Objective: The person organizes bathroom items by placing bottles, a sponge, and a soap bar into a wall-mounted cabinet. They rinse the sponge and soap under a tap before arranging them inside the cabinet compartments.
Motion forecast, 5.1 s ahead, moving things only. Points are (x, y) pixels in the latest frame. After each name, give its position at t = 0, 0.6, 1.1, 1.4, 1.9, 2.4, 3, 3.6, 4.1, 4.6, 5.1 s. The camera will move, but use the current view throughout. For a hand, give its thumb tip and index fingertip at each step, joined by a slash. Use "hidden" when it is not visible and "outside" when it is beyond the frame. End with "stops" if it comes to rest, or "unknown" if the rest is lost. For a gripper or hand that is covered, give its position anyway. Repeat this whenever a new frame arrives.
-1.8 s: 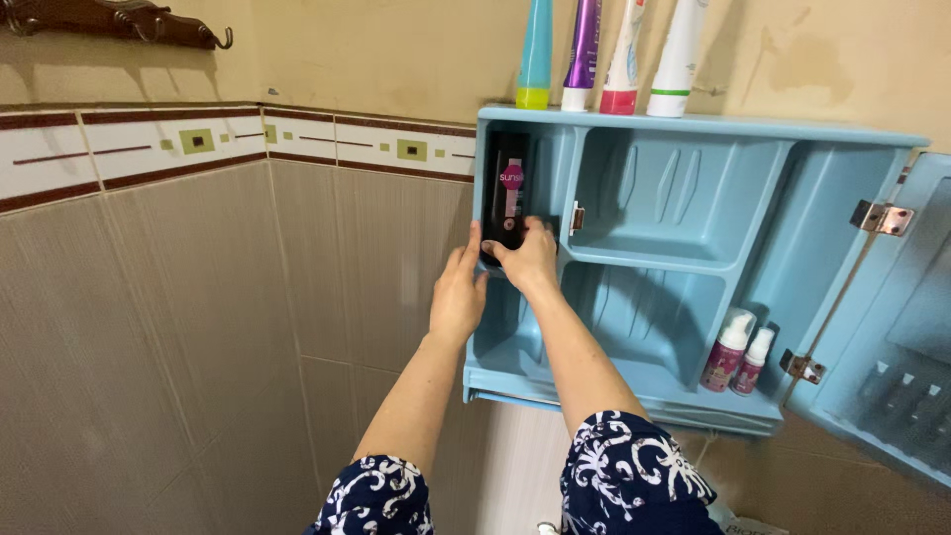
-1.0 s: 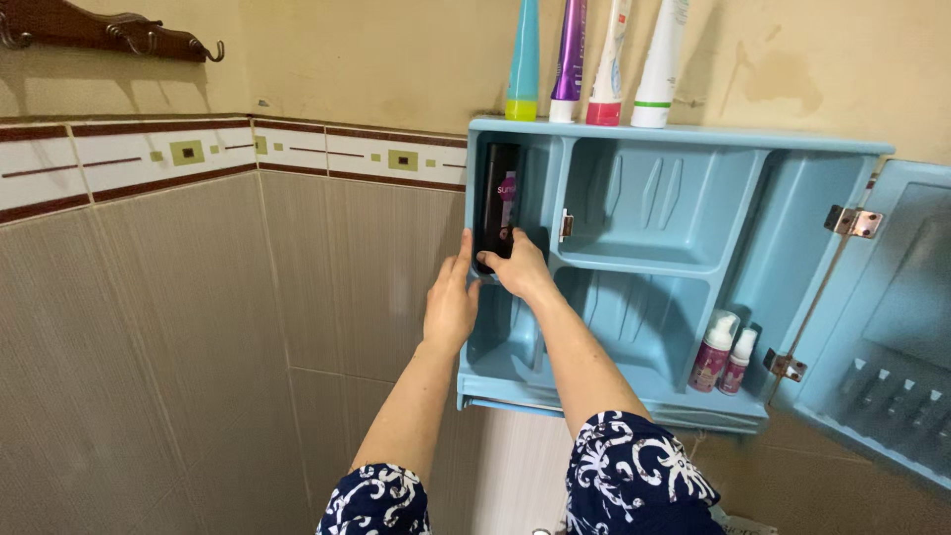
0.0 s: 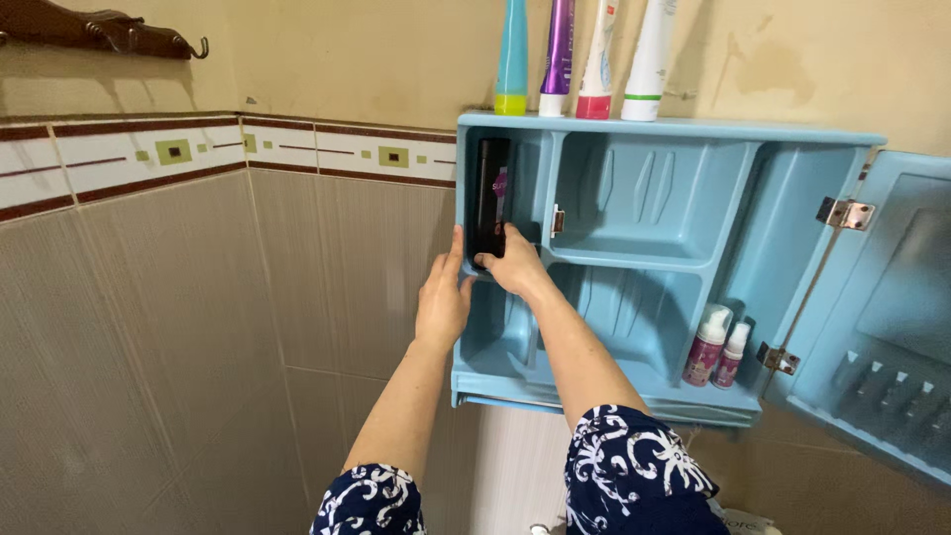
black shampoo bottle: (490, 199) (490, 201) (464, 241) stops
left hand: (471, 283)/(457, 227) (471, 285)/(458, 230) (483, 287)/(463, 233) (558, 390)/(530, 342) outside outside outside outside outside outside outside
right hand: (478, 258)/(495, 230) (479, 264)/(500, 230) (492, 276)/(530, 228) (555, 400)/(586, 344) outside outside outside outside outside outside (535, 534)/(539, 515)

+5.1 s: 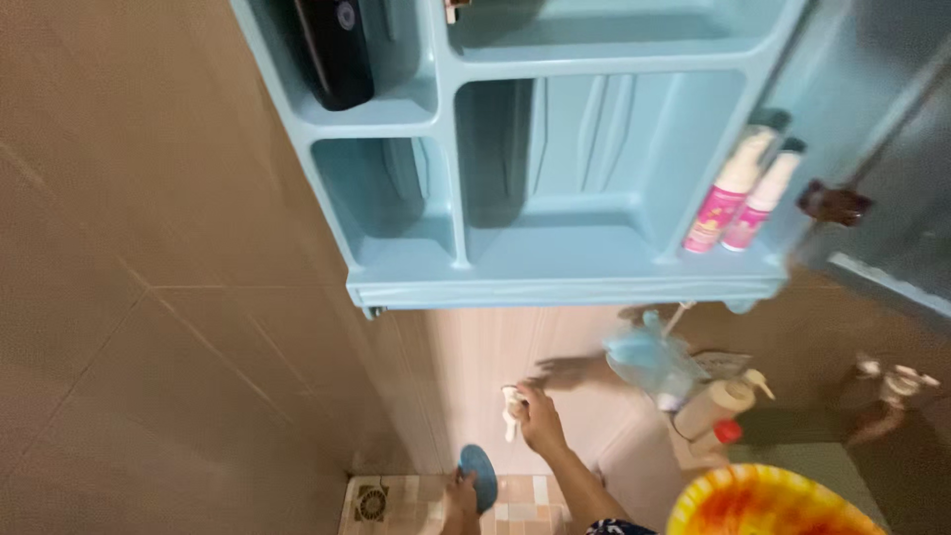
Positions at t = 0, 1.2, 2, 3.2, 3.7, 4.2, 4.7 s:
blue oval sponge: (477, 477) (517, 446) (512, 431) (512, 430) (512, 433) (512, 437) (514, 449)
left hand: (476, 463)/(460, 459) (509, 442)/(510, 437) (495, 416)/(493, 420) (490, 416)/(511, 414) (491, 418)/(509, 421) (485, 423)/(508, 423) (503, 439)/(520, 434)
right hand: (514, 399)/(517, 379) (539, 425)/(540, 409) (509, 420)/(507, 417) (519, 410)/(513, 424) (512, 411)/(511, 423) (509, 421)/(509, 421) (518, 430)/(511, 431)

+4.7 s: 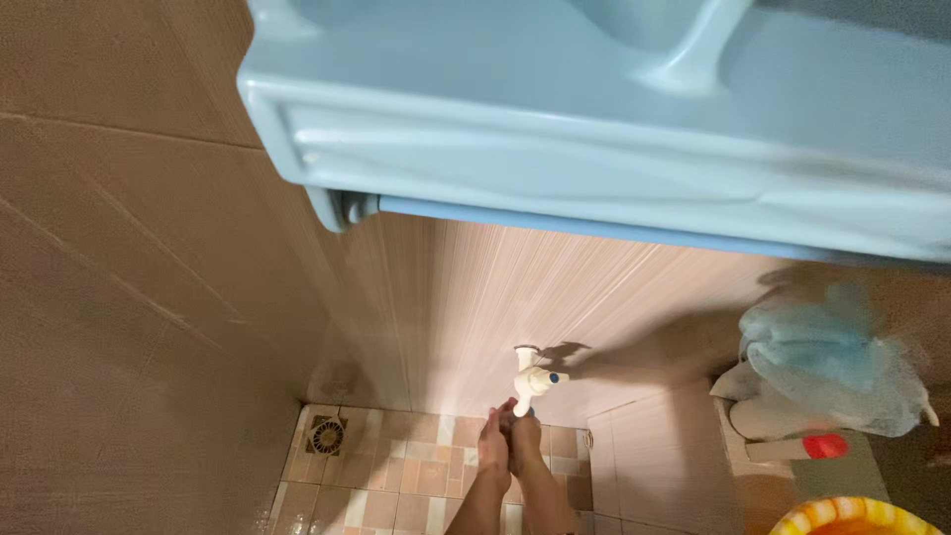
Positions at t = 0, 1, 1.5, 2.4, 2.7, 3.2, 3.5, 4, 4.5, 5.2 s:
blue oval sponge: (507, 424) (560, 406) (633, 397) hidden hidden hidden hidden hidden hidden (622, 392)
left hand: (493, 409)/(513, 404) (538, 384)/(509, 378) (625, 379)/(618, 384) (631, 335)/(618, 351) (629, 329)/(617, 352) (592, 340)/(612, 360) (601, 349)/(616, 376) (609, 358)/(619, 383) (589, 351)/(618, 366) (602, 386)/(578, 342)
right hand: (515, 401)/(505, 399) (558, 379)/(551, 368) (612, 373)/(601, 401) (636, 352)/(609, 360) (627, 342)/(604, 368) (621, 349)/(591, 382) (619, 363)/(590, 388) (608, 379)/(577, 394) (622, 366)/(605, 404) (628, 432)/(630, 390)

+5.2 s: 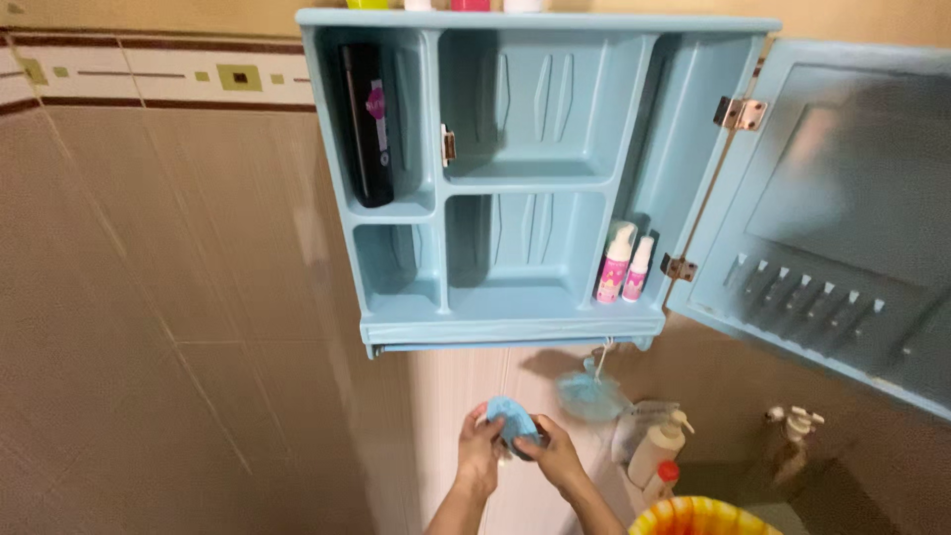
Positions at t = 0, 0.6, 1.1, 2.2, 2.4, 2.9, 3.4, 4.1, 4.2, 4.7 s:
blue oval sponge: (513, 424) (514, 435) (517, 430) (502, 414) (517, 428) (576, 189) (565, 169) stops
left hand: (500, 420)/(489, 404) (500, 424)/(494, 404) (497, 412)/(494, 405) (496, 422)/(490, 390) (504, 425)/(512, 394) (533, 260)/(515, 210) (540, 192)/(531, 160) (536, 187)/(537, 180) (537, 186)/(537, 180) (574, 391)/(577, 370)
right hand: (517, 442)/(519, 423) (521, 450)/(522, 435) (536, 449)/(544, 415) (548, 438)/(546, 397) (545, 443)/(528, 420) (598, 217)/(600, 197) (581, 186)/(570, 163) (591, 196)/(566, 167) (591, 195)/(568, 165) (710, 400)/(712, 389)

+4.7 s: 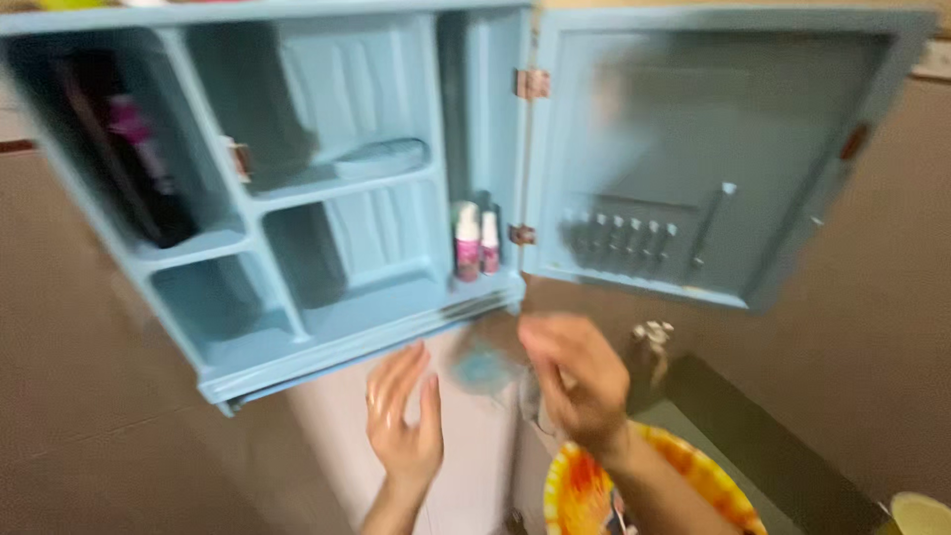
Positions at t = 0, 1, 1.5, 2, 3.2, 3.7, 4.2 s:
pink soap dish: hidden (671, 509) (666, 511) (665, 504) (594, 484) (573, 475) (533, 473)
pink slotted soap tray: hidden hidden hidden hidden (602, 479) (579, 469) (570, 459)
beige soap bar: hidden hidden hidden hidden (610, 481) (585, 481) hidden
left hand: (429, 379)/(425, 358) outside outside outside (564, 471)/(598, 467) (540, 460)/(577, 456) (494, 450)/(533, 435)
right hand: (537, 348)/(532, 338) (662, 527)/(697, 504) (650, 526)/(691, 512) (650, 510)/(690, 511) (600, 514)/(623, 473) (570, 491)/(595, 447) (569, 475)/(575, 437)

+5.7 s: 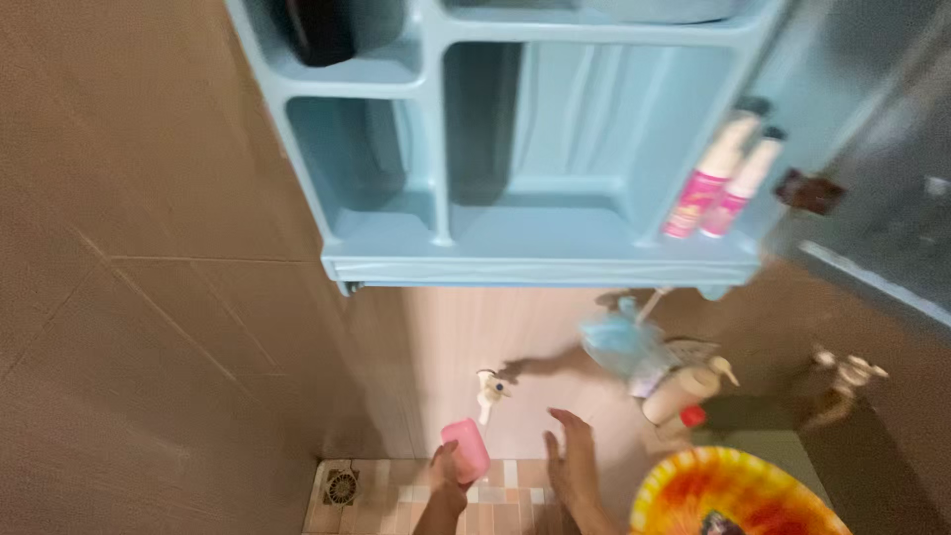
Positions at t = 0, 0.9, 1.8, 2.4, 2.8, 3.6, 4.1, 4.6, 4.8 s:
pink soap dish: (465, 449) (473, 423) (480, 424) (480, 429) (484, 427) (487, 438) (483, 434) (478, 431) (480, 442)
left hand: (452, 441)/(452, 441) (467, 428)/(468, 419) (479, 424)/(485, 427) (481, 438)/(488, 440) (482, 439)/(487, 437) (484, 451)/(485, 443) (473, 444)/(473, 435) (467, 438)/(470, 436) (464, 438)/(468, 443)
right hand: (549, 437)/(554, 415) (478, 370)/(483, 379) (483, 423)/(483, 426) (473, 429)/(471, 428) (469, 428)/(470, 420) (488, 427)/(492, 422) (484, 421)/(487, 421) (483, 422)/(478, 410) (485, 426)/(488, 434)

